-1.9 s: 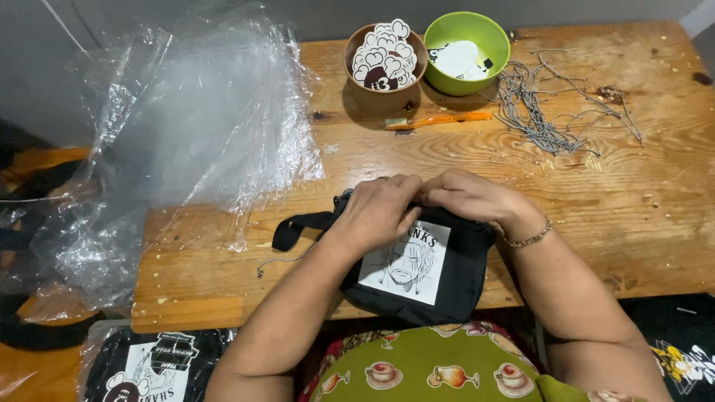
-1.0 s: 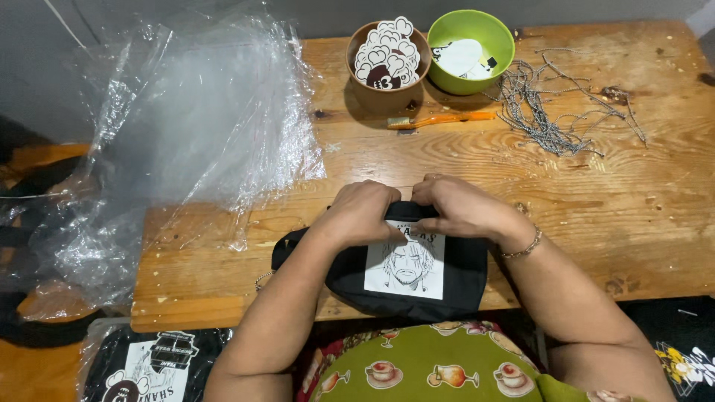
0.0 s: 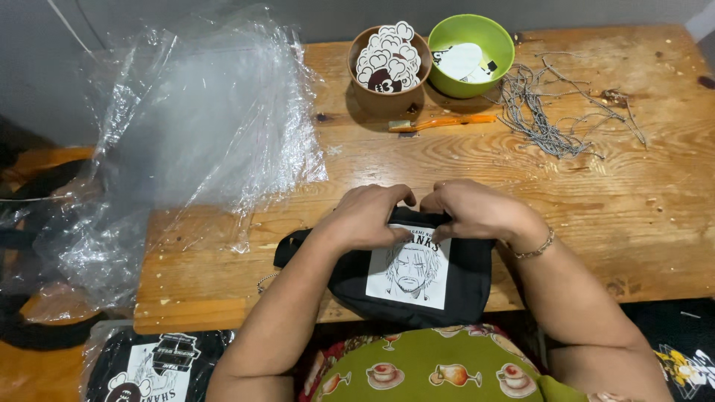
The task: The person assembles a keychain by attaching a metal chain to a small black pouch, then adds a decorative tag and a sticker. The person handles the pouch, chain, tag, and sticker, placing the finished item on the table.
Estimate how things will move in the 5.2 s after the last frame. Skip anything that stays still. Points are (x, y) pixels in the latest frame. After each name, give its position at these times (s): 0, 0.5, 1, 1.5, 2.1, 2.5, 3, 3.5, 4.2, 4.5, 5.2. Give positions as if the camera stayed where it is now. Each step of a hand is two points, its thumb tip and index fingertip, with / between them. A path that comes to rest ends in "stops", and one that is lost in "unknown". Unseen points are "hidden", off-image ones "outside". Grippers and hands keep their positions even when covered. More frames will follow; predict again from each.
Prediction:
black pouch with white Shanks print: (410, 266) (406, 270) (407, 268) (406, 270) (405, 266) (409, 250) (421, 223) (419, 218) (419, 212) stops
left hand: (407, 235)/(410, 206) (410, 245)/(402, 233) (409, 245)/(406, 221) (411, 237)/(397, 223) (411, 235)/(396, 223) (407, 217)/(395, 204) (403, 195)/(385, 182) (400, 201)/(383, 181) (397, 189)/(367, 175) (398, 193)/(373, 176) (395, 178)/(378, 160)
right hand: (432, 244)/(442, 223) (427, 240)/(426, 226) (431, 233)/(436, 219) (418, 237)/(430, 225) (440, 230)/(436, 209) (436, 207)/(433, 198) (436, 175)/(437, 166) (433, 174)/(435, 161) (438, 166)/(440, 155) stops

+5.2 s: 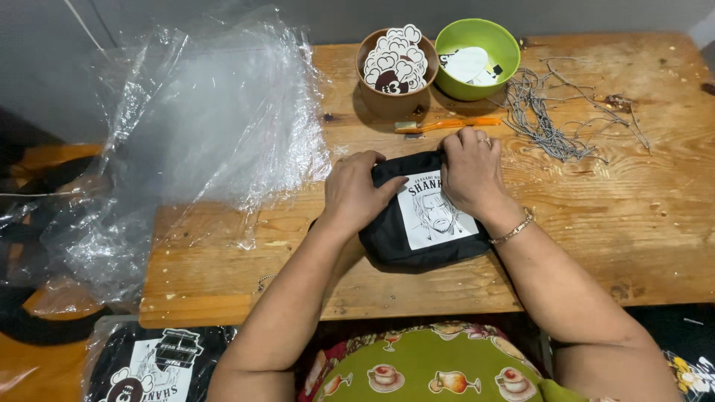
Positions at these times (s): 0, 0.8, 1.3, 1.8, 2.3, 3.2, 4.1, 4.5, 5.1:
left hand: (401, 178)/(384, 160) (398, 183)/(385, 192) (407, 211)/(386, 198) (441, 201)/(421, 155) (448, 229)/(399, 171) (433, 209)/(403, 169) (436, 184)/(414, 168) (429, 183)/(417, 171) (437, 183)/(412, 172)
right hand: (444, 164)/(447, 154) (437, 164)/(445, 156) (422, 175)/(429, 152) (406, 186)/(408, 144) (414, 171)/(425, 134) (411, 183)/(416, 145) (429, 173)/(434, 163) (438, 174)/(438, 159) (455, 176)/(452, 157)

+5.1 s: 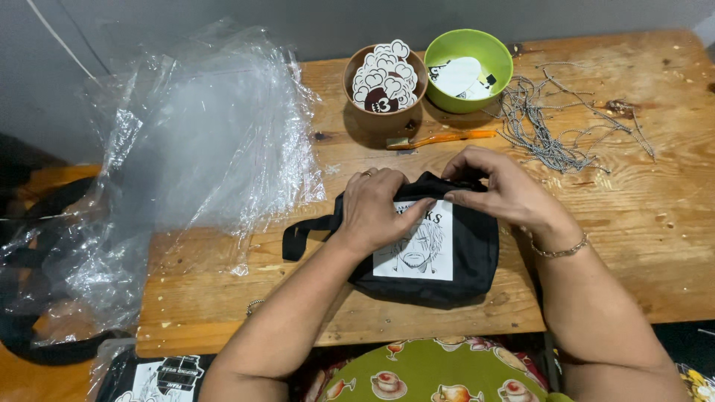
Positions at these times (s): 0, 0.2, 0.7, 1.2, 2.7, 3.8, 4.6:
black pouch with white Shanks print: (417, 240) (421, 245) (428, 255) (424, 262) (428, 274) (415, 276) (438, 239)
left hand: (428, 204)/(403, 193) (442, 211)/(412, 207) (449, 219)/(422, 215) (446, 225)/(428, 206) (446, 250)/(431, 236) (416, 227)/(395, 218) (396, 198)/(381, 197)
right hand: (446, 196)/(443, 176) (460, 183)/(452, 180) (457, 198)/(454, 208) (460, 197)/(466, 219) (443, 230)/(441, 223) (431, 241)/(440, 232) (443, 195)/(456, 195)

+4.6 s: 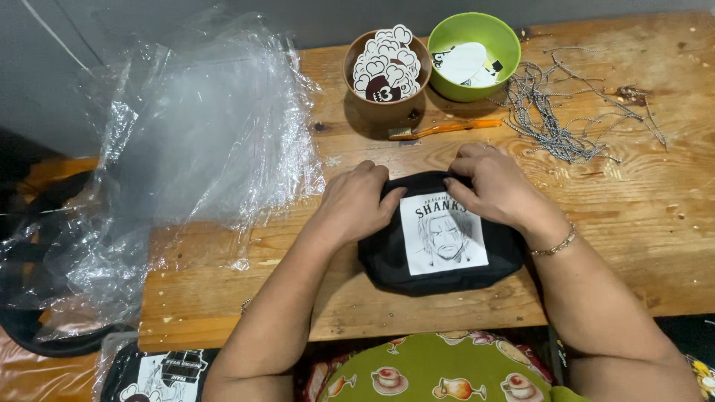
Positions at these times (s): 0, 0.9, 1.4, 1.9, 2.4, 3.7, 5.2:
black pouch with white Shanks print: (441, 232) (421, 213) (414, 212) (412, 212) (410, 206) (454, 227) (481, 199)
left hand: (398, 192)/(383, 190) (420, 191)/(420, 154) (418, 205)/(406, 163) (416, 205)/(405, 164) (414, 199)/(398, 157) (419, 199)/(410, 185) (374, 176)/(370, 150)
right hand: (446, 187)/(459, 187) (445, 165)/(446, 132) (417, 195)/(418, 157) (416, 196)/(417, 159) (415, 191)/(413, 154) (423, 200)/(411, 166) (466, 161)/(478, 157)

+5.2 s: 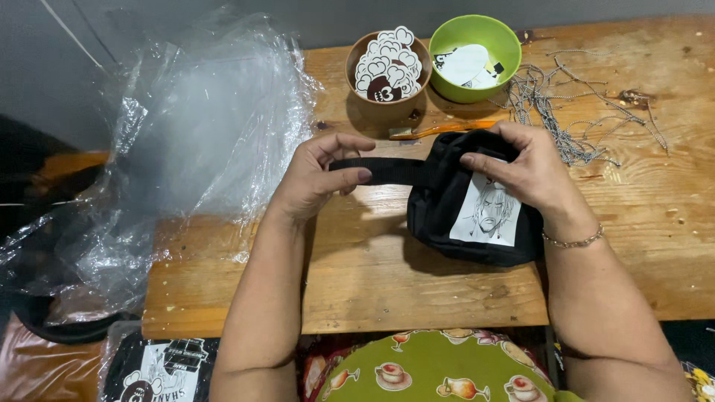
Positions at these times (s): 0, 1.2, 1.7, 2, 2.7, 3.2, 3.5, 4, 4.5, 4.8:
black pouch with white Shanks print: (477, 199) (441, 233) (457, 217) (442, 237) (434, 246) (432, 245) (429, 232) (418, 212) (414, 210) (411, 210)
left hand: (372, 173)/(368, 148) (415, 176)/(414, 175) (380, 147)/(400, 150) (402, 201)/(398, 184) (407, 210)/(390, 164) (423, 213)/(432, 170) (423, 215)/(421, 167) (412, 207)/(400, 162) (414, 205)/(396, 160) (411, 201)/(397, 159)
right hand: (464, 161)/(475, 157) (416, 213)/(419, 187) (431, 184)/(438, 166) (415, 210)/(417, 178) (421, 220)/(424, 213) (421, 218)/(429, 198) (417, 208)/(425, 168) (395, 216)/(410, 172) (402, 220)/(417, 170) (441, 173)/(450, 139)

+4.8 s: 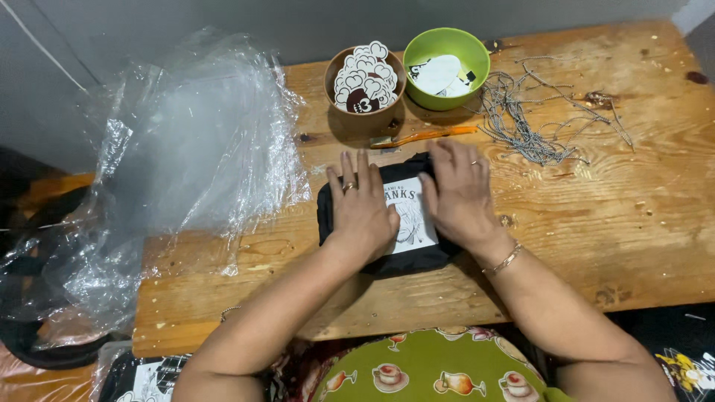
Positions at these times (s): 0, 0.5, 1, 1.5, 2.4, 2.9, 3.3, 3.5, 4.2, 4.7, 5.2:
black pouch with white Shanks print: (393, 217) (394, 221) (398, 224) (400, 225) (396, 232) (397, 237) (394, 239) (390, 243) stops
left hand: (393, 208)/(377, 168) (432, 173)/(428, 168) (437, 177)/(430, 172) (440, 171)/(431, 169) (431, 176)/(427, 157) (429, 180)/(422, 188) (419, 179)/(421, 185) (415, 186)/(423, 188) (419, 184)/(416, 162) (421, 187)/(420, 162) (423, 180)/(420, 160)
right hand: (420, 180)/(426, 147) (442, 168)/(444, 156) (448, 162)/(444, 154) (451, 162)/(446, 161) (439, 166)/(434, 162) (434, 173)/(432, 169) (433, 172)/(432, 165) (431, 178)/(429, 172) (436, 178)/(438, 152) (432, 188)/(434, 180) (424, 190)/(428, 190)

